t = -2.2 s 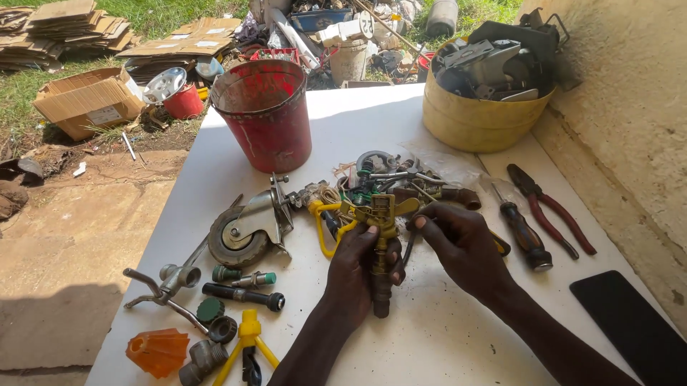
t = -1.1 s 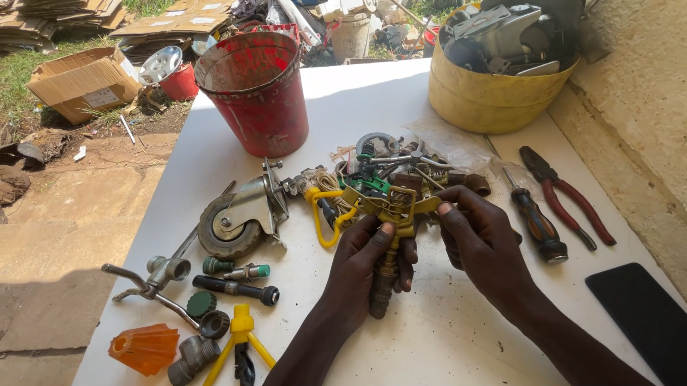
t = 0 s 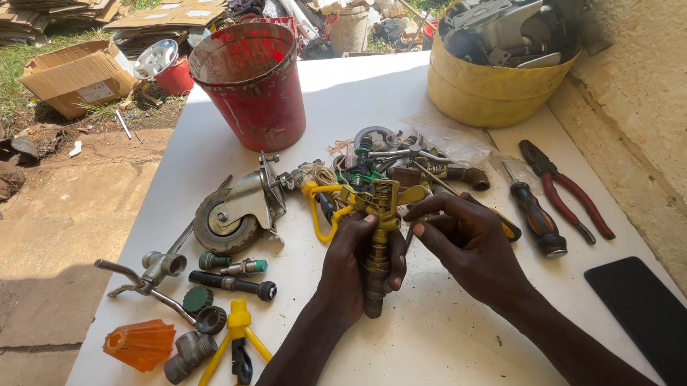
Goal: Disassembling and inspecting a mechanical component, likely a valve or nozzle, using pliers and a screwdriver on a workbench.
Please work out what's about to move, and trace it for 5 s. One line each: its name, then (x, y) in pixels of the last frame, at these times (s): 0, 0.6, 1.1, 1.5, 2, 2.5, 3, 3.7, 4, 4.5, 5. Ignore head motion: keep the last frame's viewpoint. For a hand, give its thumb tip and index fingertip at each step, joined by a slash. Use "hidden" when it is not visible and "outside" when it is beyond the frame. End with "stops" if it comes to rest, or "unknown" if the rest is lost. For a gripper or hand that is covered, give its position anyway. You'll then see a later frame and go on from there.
brass impact sprinkler head: (383, 218) (392, 217) (394, 210) (397, 210) (406, 206) (422, 216) (437, 228) (441, 230) (437, 225) (378, 207) (361, 203)
left hand: (374, 216)/(399, 221) (381, 224)/(408, 219) (388, 210)/(408, 226) (387, 210)/(409, 222) (412, 222)/(408, 213) (423, 231)/(422, 225) (431, 243)/(434, 231) (428, 243)/(431, 224) (426, 242)/(429, 222) (376, 205)/(391, 214) (355, 201)/(374, 208)
right hand: (413, 227)/(408, 224) (409, 230)/(408, 227) (413, 231)/(407, 212) (412, 234)/(404, 209) (444, 198)/(420, 197) (437, 203)/(412, 194) (443, 196)/(429, 194) (444, 193)/(430, 197) (443, 194)/(430, 198) (431, 214)/(413, 209) (419, 226)/(411, 204)

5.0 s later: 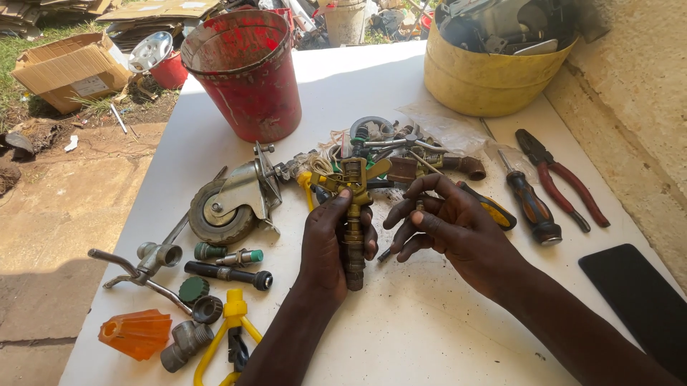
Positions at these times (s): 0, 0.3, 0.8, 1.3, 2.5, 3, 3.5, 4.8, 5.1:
brass impact sprinkler head: (354, 195) (355, 195) (361, 197) (369, 200) (382, 205) (370, 185) (380, 189) (384, 197) (368, 200)
left hand: (348, 193)/(367, 200) (348, 191)/(367, 204) (352, 193)/(369, 207) (363, 196)/(378, 209) (378, 210)/(395, 203) (365, 197)/(377, 192) (379, 191)/(386, 191) (377, 210)/(381, 191) (401, 210)/(392, 207)
right hand: (413, 217)/(404, 195) (408, 218)/(410, 201) (405, 218)/(401, 206) (400, 224)/(404, 211) (405, 217)/(401, 201) (289, 259)/(278, 248) (206, 286)/(190, 279) (417, 206)/(411, 185) (408, 210)/(398, 185)

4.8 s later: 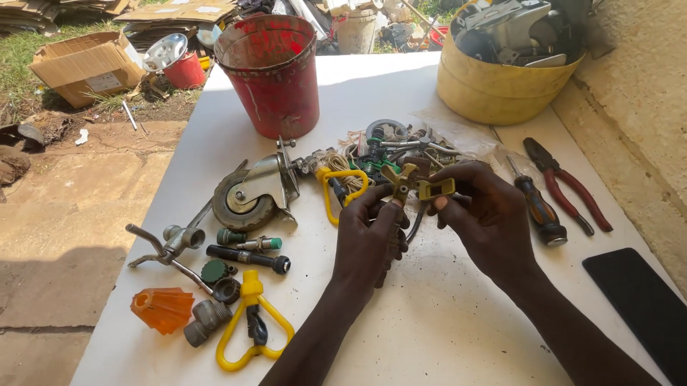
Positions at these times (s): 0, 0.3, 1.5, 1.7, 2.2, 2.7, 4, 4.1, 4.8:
brass impact sprinkler head: (405, 190) (390, 193) (361, 194) (361, 190) (375, 192) (384, 196) (413, 227) (411, 223) (397, 211)
red-handled pliers: (557, 177) (557, 177) (579, 150) (615, 118) (408, 280) (407, 274) (439, 298) (432, 295) (420, 290)
left hand: (398, 202)/(401, 186) (423, 201)/(411, 200) (395, 192)/(386, 206) (394, 194)/(383, 198) (405, 203)/(372, 223) (417, 213)/(390, 219) (418, 248)/(428, 241) (425, 242)/(444, 233) (420, 237)/(415, 218)
right hand: (437, 198)/(432, 178) (428, 203)/(418, 179) (586, 142)/(580, 148) (620, 122)/(604, 128) (423, 297)/(403, 335) (423, 286)/(414, 326) (449, 307)/(459, 338) (441, 306)/(443, 338) (425, 303)/(422, 332)

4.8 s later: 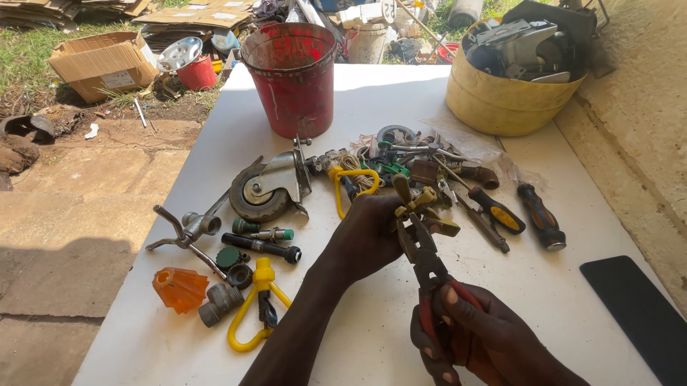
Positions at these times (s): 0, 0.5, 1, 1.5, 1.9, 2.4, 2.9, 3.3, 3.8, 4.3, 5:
brass impact sprinkler head: (416, 205) (423, 200) (429, 220) (408, 195) (412, 194) (415, 198) (400, 197) (398, 193) (403, 201) (393, 201) (400, 199)
red-handled pliers: (435, 280) (436, 272) (472, 284) (450, 261) (437, 262) (439, 266) (494, 227) (562, 177) (551, 181) (547, 185) (553, 176)
left hand: (438, 229)/(433, 212) (442, 221)/(434, 222) (436, 241)/(443, 226) (428, 213)/(413, 228) (440, 214)/(432, 219) (441, 221)/(436, 212) (427, 206)/(410, 220) (428, 200)/(423, 213) (400, 184)/(406, 219) (375, 191)/(430, 189) (381, 197)/(429, 205)
right hand: (440, 290)/(436, 320) (441, 284)/(437, 316) (480, 298)/(505, 331) (465, 271)/(462, 305) (452, 273)/(451, 308) (454, 273)/(458, 309) (513, 231)/(505, 265) (556, 178)/(566, 203) (553, 200)/(566, 205) (551, 194)/(558, 210) (552, 179)/(560, 166)

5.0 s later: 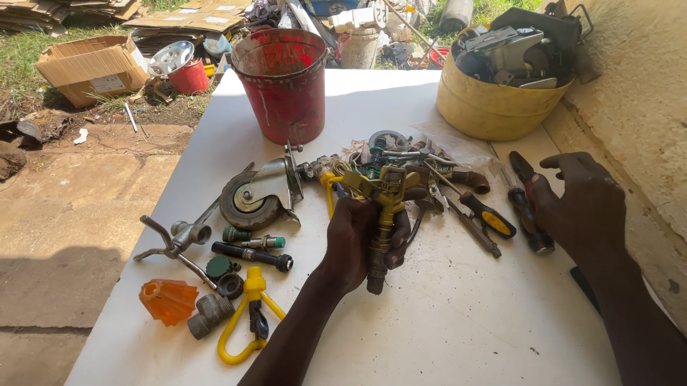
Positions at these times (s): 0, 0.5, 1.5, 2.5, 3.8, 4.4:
brass impact sprinkler head: (389, 204) (393, 203) (401, 202) (411, 201) (422, 204) (438, 213)
left hand: (369, 202)/(417, 209) (370, 200)/(417, 208) (386, 202)/(431, 201) (396, 197)/(428, 221) (414, 211)/(437, 218) (429, 221)/(436, 247)
right hand: (539, 181)/(546, 168) (537, 177)/(531, 174) (444, 197)/(444, 176) (449, 194)/(442, 185) stops

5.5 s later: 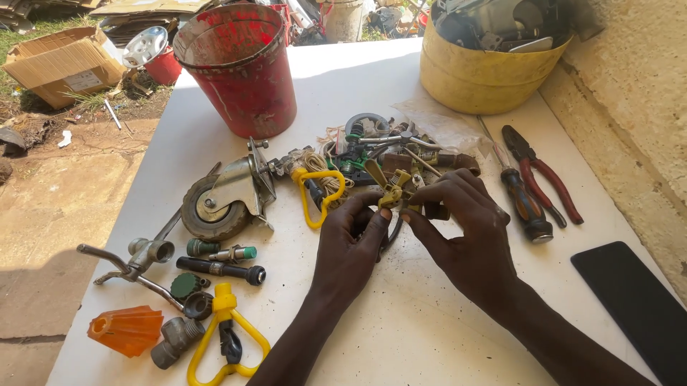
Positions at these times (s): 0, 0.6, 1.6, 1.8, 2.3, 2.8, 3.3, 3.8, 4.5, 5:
left hand: (389, 210)/(393, 197) (396, 217)/(402, 204) (394, 213)/(402, 206) (395, 214)/(403, 209) (394, 213)/(401, 207) (396, 215)/(402, 205) (395, 213)/(402, 208) (394, 214)/(401, 205) (395, 214)/(402, 211) (393, 213)/(400, 204)

